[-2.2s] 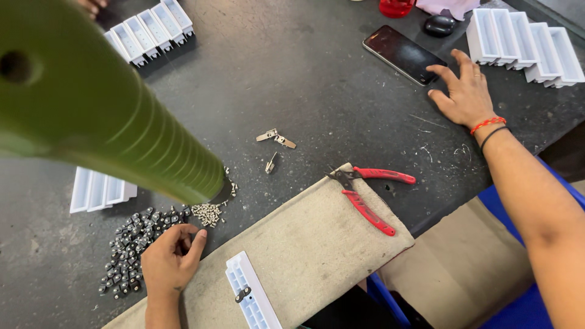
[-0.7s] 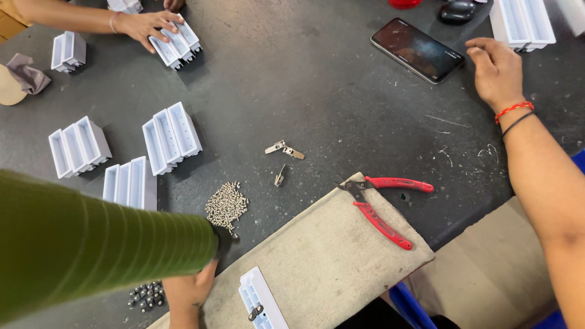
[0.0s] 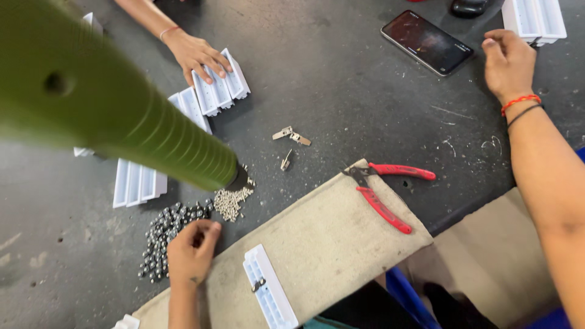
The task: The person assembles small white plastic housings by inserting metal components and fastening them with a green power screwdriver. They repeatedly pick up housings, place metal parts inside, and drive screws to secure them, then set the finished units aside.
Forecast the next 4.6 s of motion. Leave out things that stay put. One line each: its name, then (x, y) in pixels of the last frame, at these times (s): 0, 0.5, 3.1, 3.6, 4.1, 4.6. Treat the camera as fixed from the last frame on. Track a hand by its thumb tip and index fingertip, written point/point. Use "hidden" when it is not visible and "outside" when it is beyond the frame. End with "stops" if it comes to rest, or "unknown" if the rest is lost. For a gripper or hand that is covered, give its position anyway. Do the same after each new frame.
green power screwdriver: (96, 96) (96, 96) (353, 95) (369, 103) (377, 117) (381, 121)
left hand: (217, 229)/(212, 229) (339, 323)/(336, 312) (267, 284)/(259, 272) (273, 277)/(266, 272) (278, 278)/(271, 267) (279, 278)/(272, 269)
right hand: (487, 37)/(484, 31) (486, 58)/(483, 46) (278, 172)/(273, 172) (263, 242)/(258, 215) (261, 252)/(259, 227) (269, 249)/(265, 224)

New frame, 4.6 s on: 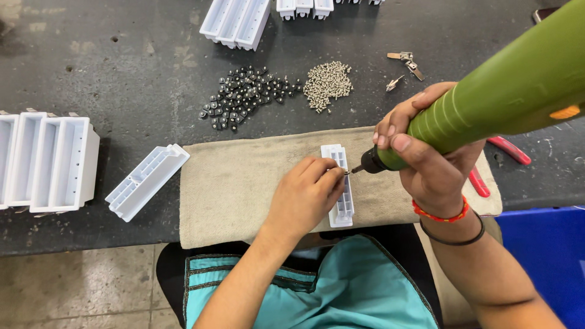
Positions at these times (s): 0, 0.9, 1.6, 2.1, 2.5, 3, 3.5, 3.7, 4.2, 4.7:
green power screwdriver: (494, 96) (481, 105) (487, 118) (495, 126) (479, 126) (473, 130) (505, 105) (523, 88) (571, 66) (571, 66)
white plastic housing with black fitting: (339, 186) (342, 188) (337, 178) (357, 187) (358, 185) (358, 185) (354, 184) (356, 189) (324, 175) (350, 161)
left hand: (341, 184)/(341, 172) (342, 186)/(342, 177) (337, 194)/(324, 167) (377, 225)/(336, 138) (379, 222)/(334, 138) (381, 223)/(330, 138) (376, 227)/(344, 148) (361, 212)/(343, 165) (330, 189)/(310, 187) (367, 173)/(337, 143)
right hand: (401, 137)/(419, 109) (389, 136)/(411, 110) (425, 132)/(448, 99) (430, 142)/(450, 112) (414, 141)/(433, 112) (400, 148)/(421, 116) (447, 125)/(462, 100) (470, 126)/(480, 94) (420, 191)/(391, 161) (364, 167)/(363, 145)

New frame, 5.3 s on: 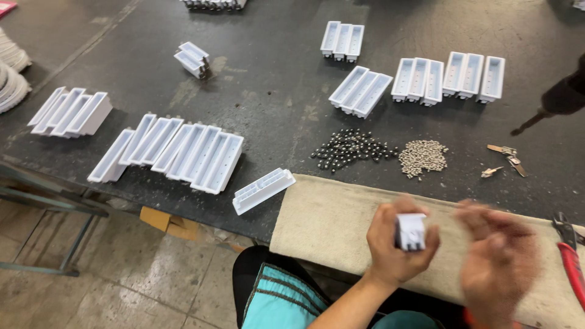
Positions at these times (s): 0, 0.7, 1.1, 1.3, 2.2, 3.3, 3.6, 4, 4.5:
green power screwdriver: (567, 96) outside outside outside outside outside stops
white plastic housing with black fitting: (410, 231) (425, 232) (428, 234) (428, 234) (423, 234) (423, 235) (424, 235) (423, 240) (427, 245)
small metal contact clip: (490, 172) (490, 172) (490, 172) (490, 172) (490, 172) (478, 232) (473, 228) (437, 256) (431, 255)
left hand: (444, 228)/(411, 197) (456, 235)/(427, 215) (456, 237)/(428, 218) (453, 239)/(429, 217) (451, 235)/(428, 218) (457, 246)/(424, 214) (453, 241)/(427, 212) (444, 247)/(429, 214) (445, 258)/(431, 217)
right hand: (512, 242)/(497, 220) outside outside outside outside (482, 230)/(487, 223) (469, 237)/(478, 227) (438, 263)/(450, 248) (433, 262)/(440, 246)

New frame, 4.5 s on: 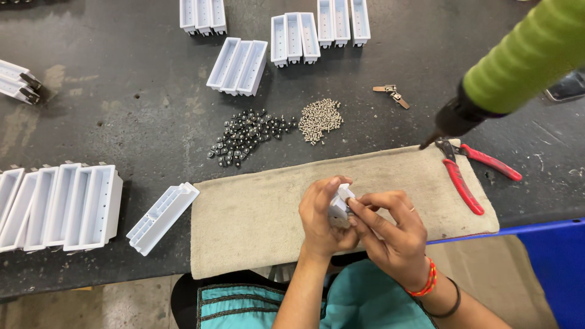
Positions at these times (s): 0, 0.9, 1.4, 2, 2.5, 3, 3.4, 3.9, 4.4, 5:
green power screwdriver: (521, 59) (521, 59) (521, 59) (521, 59) (521, 59) (521, 59) (521, 59) (501, 60) (494, 183) (497, 192)
white plastic housing with black fitting: (340, 206) (343, 210) (342, 208) (339, 212) (341, 213) (346, 212) (348, 211) (352, 207) stops
left hand: (360, 210)/(334, 180) (372, 213)/(341, 188) (370, 220)/(340, 185) (369, 216)/(334, 191) (370, 220)/(336, 192) (379, 214)/(345, 186) (380, 212)/(346, 184) (381, 209)/(348, 183) (383, 209)/(351, 182) (388, 212)/(355, 183)
right hand: (351, 218)/(351, 202) (360, 231)/(359, 218) (360, 227)/(358, 217) (319, 150)/(320, 148) (346, 159)/(345, 155) (365, 224)/(360, 211) (365, 216)/(365, 205) (478, 109)/(487, 94) (460, 185)/(467, 162) (451, 194)/(464, 164)

